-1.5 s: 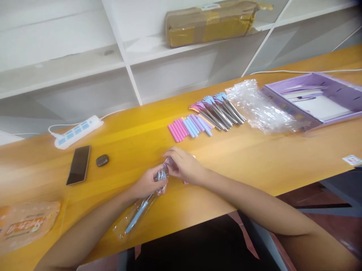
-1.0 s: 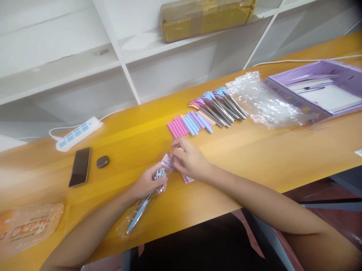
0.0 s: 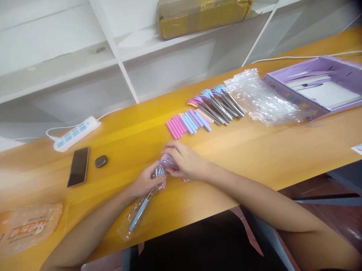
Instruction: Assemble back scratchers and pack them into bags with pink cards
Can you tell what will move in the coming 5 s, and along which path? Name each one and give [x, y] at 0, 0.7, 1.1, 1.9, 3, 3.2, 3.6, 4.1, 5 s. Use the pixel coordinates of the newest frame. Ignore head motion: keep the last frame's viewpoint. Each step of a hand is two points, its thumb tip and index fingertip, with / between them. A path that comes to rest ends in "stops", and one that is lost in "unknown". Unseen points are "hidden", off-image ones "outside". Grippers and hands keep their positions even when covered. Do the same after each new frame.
metal back scratcher with blue claw: [154, 184] [154, 183] [152, 179] [173, 165] [166, 157] [185, 201] [180, 193] [175, 183] hidden
blue handle sleeve: [137, 216] [137, 215] [138, 213] [156, 188] [158, 176] [164, 192] [163, 186] [162, 178] [132, 157]
clear plastic bag: [143, 203] [143, 202] [144, 196] [189, 143] hidden hidden hidden hidden hidden
pink card: [168, 161] [171, 159] [180, 155] hidden hidden hidden hidden hidden hidden
left hand: [168, 176]/[169, 169] [167, 176]/[170, 164] [163, 172]/[162, 172] [166, 184]/[172, 181] [165, 177]/[169, 177] [166, 187]/[169, 181] [159, 175]/[160, 183] [156, 168]/[156, 176] [130, 156]/[132, 158]
right hand: [168, 166]/[162, 154] [171, 156]/[172, 157] [183, 143]/[182, 143] [200, 119]/[197, 125] [202, 122]/[200, 121] [164, 202]/[170, 194] [161, 189]/[168, 190] [164, 180]/[175, 187] unknown

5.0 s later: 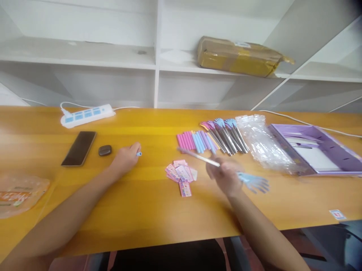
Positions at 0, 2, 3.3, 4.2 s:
blue handle sleeve: [138, 154] [158, 142] [175, 140] [178, 140]
left hand: [137, 153]/[138, 155] [154, 138]/[156, 130] [179, 153]/[178, 131] [184, 152]/[179, 132]

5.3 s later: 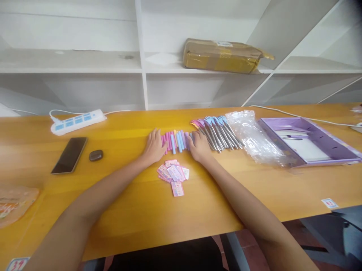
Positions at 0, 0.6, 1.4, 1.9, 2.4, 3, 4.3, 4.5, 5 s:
bunch of pastel handle sleeves: [176, 142] [170, 132] [169, 137] [170, 136] [169, 136] [168, 138] [168, 147] stops
left hand: [166, 141]/[161, 130] [169, 134]/[167, 124] [167, 129]/[167, 123] [165, 127]/[167, 121] [163, 126]/[164, 121] [160, 123]/[163, 121] [170, 131]/[174, 129] [169, 131]/[173, 128] [169, 132]/[172, 127]
right hand: [189, 136]/[191, 132] [171, 134]/[175, 124] [171, 126]/[170, 122] [181, 123]/[173, 121] [181, 123]/[172, 121] unknown

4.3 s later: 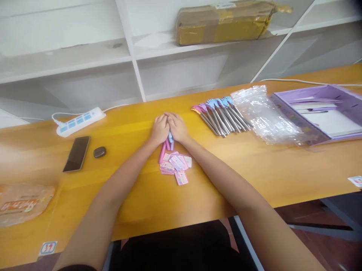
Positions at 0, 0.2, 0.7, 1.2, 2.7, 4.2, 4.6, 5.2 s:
metal back scratcher with blue claw: [239, 114] [239, 114] [239, 114] [239, 114] [239, 114] [237, 112] [236, 107] [281, 44]
blue handle sleeve: hidden hidden hidden hidden [136, 128] hidden [123, 116] [149, 101]
bunch of pastel handle sleeves: [169, 139] [170, 139] [170, 139] [167, 135] [167, 131] stops
left hand: [169, 122]/[173, 119] [168, 121]/[172, 119] [167, 123]/[170, 118] [166, 125]/[169, 119] [126, 109]/[131, 105] unknown
right hand: [168, 117]/[162, 115] [168, 117]/[162, 114] [169, 118]/[163, 115] [169, 125]/[167, 117] [276, 103]/[276, 110] [227, 118]/[234, 115] [226, 114]/[233, 113] [283, 18]/[251, 58]

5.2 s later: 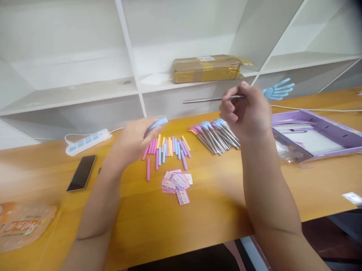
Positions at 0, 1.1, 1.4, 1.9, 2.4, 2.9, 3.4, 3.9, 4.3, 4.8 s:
metal back scratcher with blue claw: [240, 96] [223, 111] [216, 112] [216, 114] [224, 116] [217, 127] [207, 135] [200, 141] stops
blue handle sleeve: [155, 126] [149, 132] [141, 131] [137, 128] [144, 131] [154, 140] [157, 144] [163, 147] [165, 149] [166, 148]
left hand: [160, 128]/[159, 131] [161, 132]/[160, 125] [156, 127]/[150, 127] [151, 124]/[144, 127] [161, 130]/[149, 135] [160, 134]/[154, 142] [161, 136]/[156, 145] [167, 140]/[163, 148] [168, 142]/[164, 150] [168, 142]/[166, 147]
right hand: [240, 81]/[227, 99] [230, 90]/[221, 113] [225, 93]/[216, 114] [225, 96]/[219, 118] [234, 93]/[229, 121] [235, 100]/[222, 132] [225, 109]/[212, 141] [212, 117]/[204, 146] [210, 121]/[201, 150] [209, 119]/[198, 149]

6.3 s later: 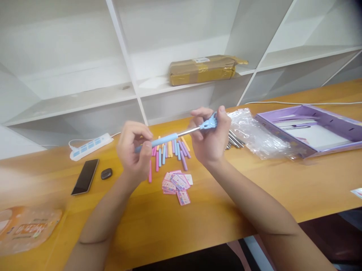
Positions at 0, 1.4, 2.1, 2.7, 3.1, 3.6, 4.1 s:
metal back scratcher with blue claw: [196, 129] [195, 146] [196, 132] [169, 128] [172, 136] [163, 132] [173, 118]
blue handle sleeve: [157, 142] [162, 155] [163, 144] [141, 142] [146, 143] [132, 142] [117, 135]
left hand: [150, 140]/[150, 140] [153, 156]/[155, 158] [162, 146]/[163, 134] [149, 142]/[148, 143] [146, 144]/[144, 149] [132, 141]/[133, 148] [111, 136]/[115, 141]
right hand: [227, 101]/[196, 115] [221, 125]/[203, 148] [227, 108]/[193, 120] [182, 125]/[173, 120] [178, 130]/[170, 134] [171, 128]/[165, 132] [193, 111]/[196, 118]

